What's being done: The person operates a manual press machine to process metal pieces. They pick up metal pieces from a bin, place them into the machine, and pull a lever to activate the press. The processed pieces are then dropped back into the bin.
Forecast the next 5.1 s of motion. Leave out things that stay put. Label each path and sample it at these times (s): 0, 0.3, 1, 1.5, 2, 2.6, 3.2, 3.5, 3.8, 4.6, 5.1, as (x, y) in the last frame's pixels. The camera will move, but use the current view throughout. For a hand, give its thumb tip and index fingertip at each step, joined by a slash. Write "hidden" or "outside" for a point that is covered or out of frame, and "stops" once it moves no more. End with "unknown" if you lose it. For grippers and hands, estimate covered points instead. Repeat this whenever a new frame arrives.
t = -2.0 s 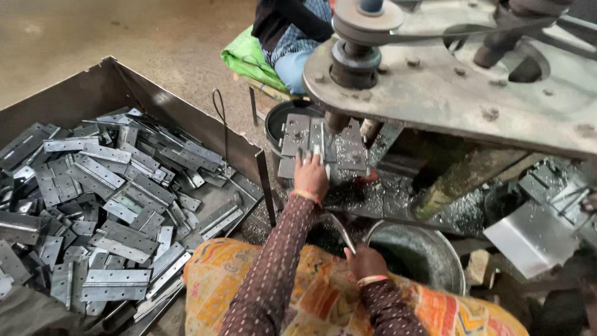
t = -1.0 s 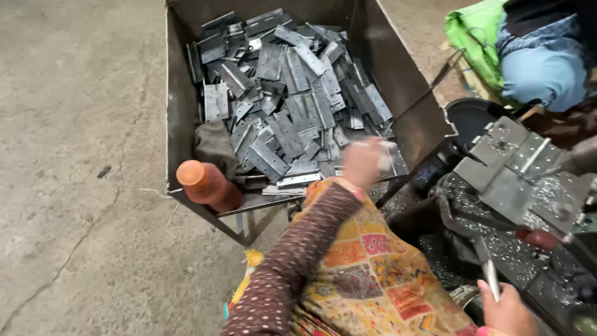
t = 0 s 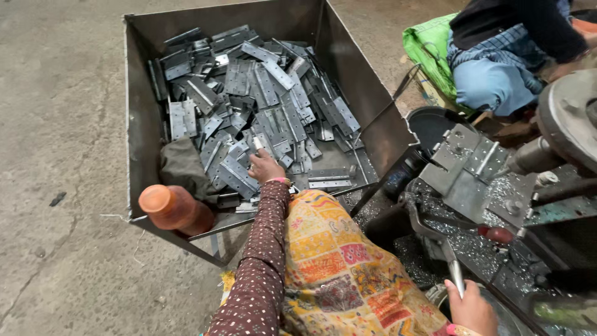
metal press lever handle: (454, 271) (454, 272) (455, 270) (457, 263) (446, 262) (452, 262) (450, 265) (462, 253) (454, 256) (484, 254) (484, 254)
steel hinge: (264, 149) (261, 156) (466, 193) (472, 187) (480, 180) (481, 169) (487, 168) (489, 154) (482, 153) (477, 180) (491, 187)
left hand: (267, 161)/(259, 152) (261, 163)/(256, 161) (443, 217)/(459, 205) (458, 210)/(449, 203) (462, 200)/(454, 197) (460, 193)/(454, 191) (464, 195)/(459, 194) (465, 181)/(461, 179) (462, 177)/(457, 175) (454, 209)/(448, 208) (483, 196)/(482, 188)
right hand: (448, 282)/(464, 283) (443, 281)/(456, 286) (437, 276)/(451, 282) (438, 272)/(454, 278) (433, 274)/(441, 283) (437, 273)/(445, 284) (438, 278)/(448, 284) (445, 267)/(458, 277) (439, 270)/(452, 276) (495, 245)/(510, 252) (506, 247)/(527, 255)

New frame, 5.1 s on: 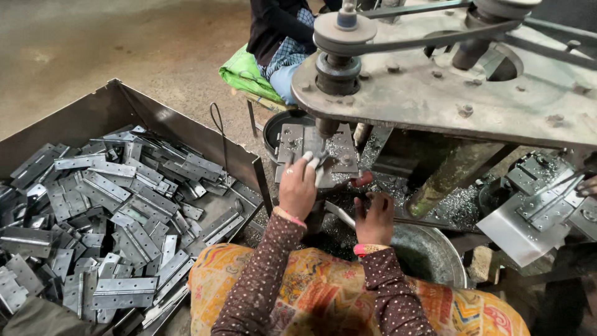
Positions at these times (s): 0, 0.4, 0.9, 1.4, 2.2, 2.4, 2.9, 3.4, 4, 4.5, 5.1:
metal press lever handle: (343, 217) (343, 217) (343, 217) (348, 234) (344, 223) (344, 237) (345, 224) (364, 234) (362, 237) (353, 236) (346, 230)
steel hinge: (315, 164) (305, 168) (312, 170) (320, 157) (315, 151) (317, 147) (317, 138) (323, 139) stops
steel hinge: (124, 292) (124, 292) (124, 292) (124, 292) (124, 292) (124, 292) (124, 292) (124, 292) (125, 279) (302, 151) (322, 168)
left hand: (319, 172)/(315, 167) (307, 178)/(292, 169) (318, 186)/(308, 181) (319, 182)/(315, 181) (318, 175)/(314, 179) (319, 171)/(318, 174) (317, 167)/(314, 172) (268, 196)/(268, 191) (162, 271)/(165, 265) (296, 163)/(303, 151) (327, 182)/(319, 183)
right hand: (356, 199)/(371, 196) (353, 200)/(368, 197) (349, 203)/(363, 200) (346, 248)/(358, 248) (349, 242)/(358, 237) (347, 249)/(357, 246) (348, 241)/(359, 236) (357, 247)/(374, 246) (359, 250)/(373, 246) (350, 250)/(364, 248) (345, 246)/(360, 242)

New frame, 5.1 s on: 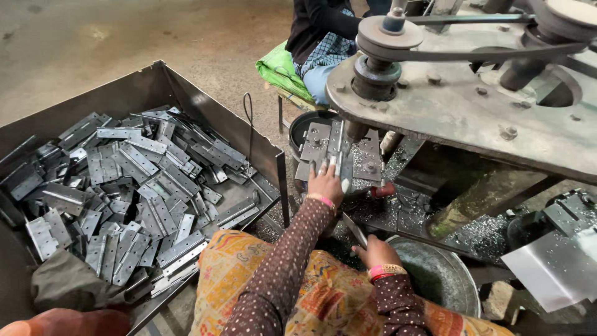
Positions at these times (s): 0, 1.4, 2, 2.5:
metal press lever handle: (357, 232) (359, 237) (364, 242) (367, 222)
steel hinge: (337, 166) (339, 142) (340, 133) (345, 187)
left hand: (342, 182)/(335, 182) (340, 169)/(338, 169) (340, 162)/(338, 160) (345, 200)/(342, 190)
right hand: (354, 248)/(370, 247) (359, 251)/(370, 253) (359, 257)/(372, 258) (374, 201)/(392, 198)

